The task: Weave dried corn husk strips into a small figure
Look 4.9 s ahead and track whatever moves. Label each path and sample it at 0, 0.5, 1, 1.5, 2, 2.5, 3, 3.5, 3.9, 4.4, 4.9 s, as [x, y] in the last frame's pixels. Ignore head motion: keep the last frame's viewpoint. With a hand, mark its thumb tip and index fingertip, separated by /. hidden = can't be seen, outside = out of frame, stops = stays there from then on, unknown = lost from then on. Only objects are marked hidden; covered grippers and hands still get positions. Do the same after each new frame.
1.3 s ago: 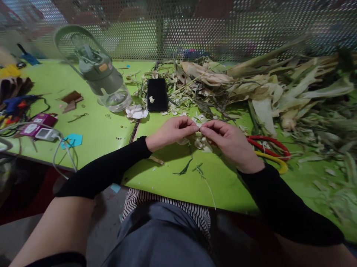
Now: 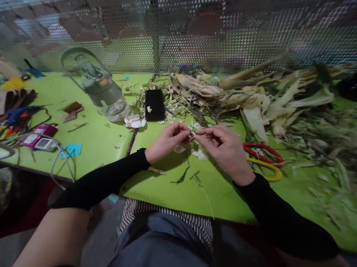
small woven corn husk figure: [193, 135] [196, 137] [193, 142] [192, 141] [193, 139] [196, 140] [195, 138] [193, 137] [202, 147] [202, 129] [195, 133]
left hand: [191, 132]/[188, 132] [194, 140]/[192, 142] [191, 139]/[190, 140] [192, 139]/[189, 140] [190, 138]/[188, 139] [193, 140]/[191, 140] [194, 137]/[191, 139] [191, 133]/[190, 135] [190, 151]/[196, 150] [202, 133]/[200, 133] [194, 132]/[191, 136]
right hand: [197, 135]/[198, 136] [196, 136]/[196, 136] [192, 140]/[191, 139] [190, 141]/[190, 141] [194, 138]/[195, 137] [195, 137]/[202, 133] [194, 139]/[200, 135] [192, 139]/[198, 135] [207, 146]/[205, 144] [203, 135]/[203, 138] [197, 137]/[198, 135]

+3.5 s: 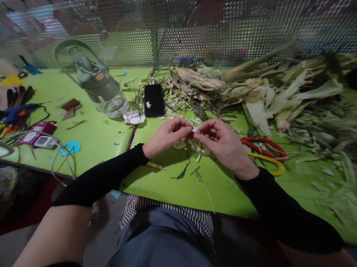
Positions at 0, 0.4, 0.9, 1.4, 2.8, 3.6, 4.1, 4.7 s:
small woven corn husk figure: [194, 132] [203, 142] [203, 124] [195, 128] [198, 135] [198, 135] [199, 132] [197, 130]
left hand: [192, 128]/[190, 130] [191, 146]/[197, 146] [203, 127]/[201, 128] [195, 127]/[191, 131] [195, 134]/[193, 135] [194, 133]/[193, 134] [194, 129]/[195, 131] [197, 130]/[190, 132]
right hand: [193, 134]/[198, 130] [208, 141]/[206, 139] [203, 130]/[204, 133] [198, 132]/[199, 130] [199, 132]/[200, 135] [199, 133]/[198, 134] [196, 131]/[201, 135] [197, 130]/[196, 130]

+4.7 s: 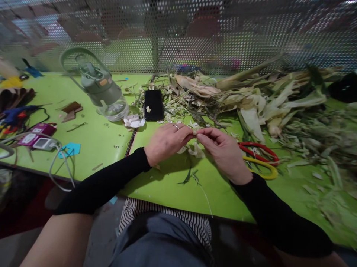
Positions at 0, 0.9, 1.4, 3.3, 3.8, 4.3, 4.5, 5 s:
scissors with red and yellow handles: [252, 156] [252, 156] [252, 156] hidden hidden [247, 158] [253, 162] [255, 168]
left hand: [195, 134]/[189, 136] [192, 137]/[188, 141] [188, 128]/[188, 129] [195, 137]/[197, 130] [196, 137]/[199, 132] [196, 137]/[200, 132] [196, 140]/[201, 135] [196, 142]/[201, 139]
right hand: [195, 135]/[194, 135] [203, 131]/[202, 134] [203, 129]/[203, 131] unknown

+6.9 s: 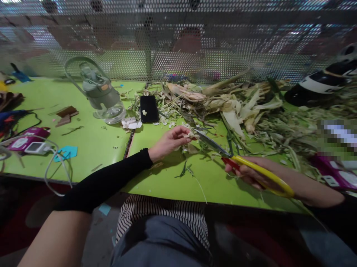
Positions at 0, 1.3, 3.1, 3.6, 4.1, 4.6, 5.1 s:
small woven corn husk figure: [191, 134] [171, 109] [175, 116] [170, 116] [172, 117] stops
scissors with red and yellow handles: [232, 158] hidden [206, 136] [207, 137] [202, 139] stops
left hand: [191, 139]/[189, 135] [171, 111]/[167, 111] [176, 116]/[174, 121] stops

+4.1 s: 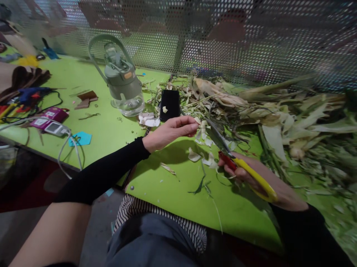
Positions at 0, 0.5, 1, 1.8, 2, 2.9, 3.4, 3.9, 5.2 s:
small woven corn husk figure: [200, 124] [200, 123] [200, 124] [200, 123] [198, 120] [199, 121] [199, 124] [197, 123] [201, 134]
scissors with red and yellow handles: [232, 157] [230, 156] [229, 155] [228, 155] [225, 155] [227, 157] [225, 156] stops
left hand: [201, 125]/[197, 130] [202, 123]/[197, 128] [201, 124]/[196, 128] [202, 123]/[198, 127] [197, 118]/[195, 123] [199, 121]/[196, 126] [204, 123]/[195, 129] [200, 124]/[194, 127] [207, 142]/[200, 141]
right hand: [232, 168]/[218, 165] [224, 166]/[218, 166] [219, 165]/[217, 165] [214, 162]/[220, 162] [211, 164]/[219, 162] [214, 166]/[220, 164] [213, 163]/[217, 157] [212, 164]/[218, 153] [211, 162]/[221, 156]

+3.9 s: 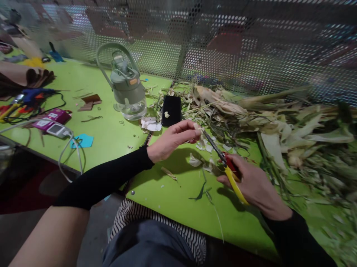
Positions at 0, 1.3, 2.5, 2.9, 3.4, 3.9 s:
small woven corn husk figure: [199, 130] [203, 141] [207, 144] [207, 143] [201, 143] [201, 143]
left hand: [202, 131]/[195, 134] [209, 149]/[201, 147] [210, 146]/[203, 146] [211, 145]/[203, 146] [207, 149]/[204, 147] [205, 150]/[203, 147]
right hand: [213, 170]/[218, 160] [212, 168]/[221, 162] [210, 167]/[216, 161] [210, 170]/[213, 164] [210, 167]/[224, 164] [210, 169]/[225, 161]

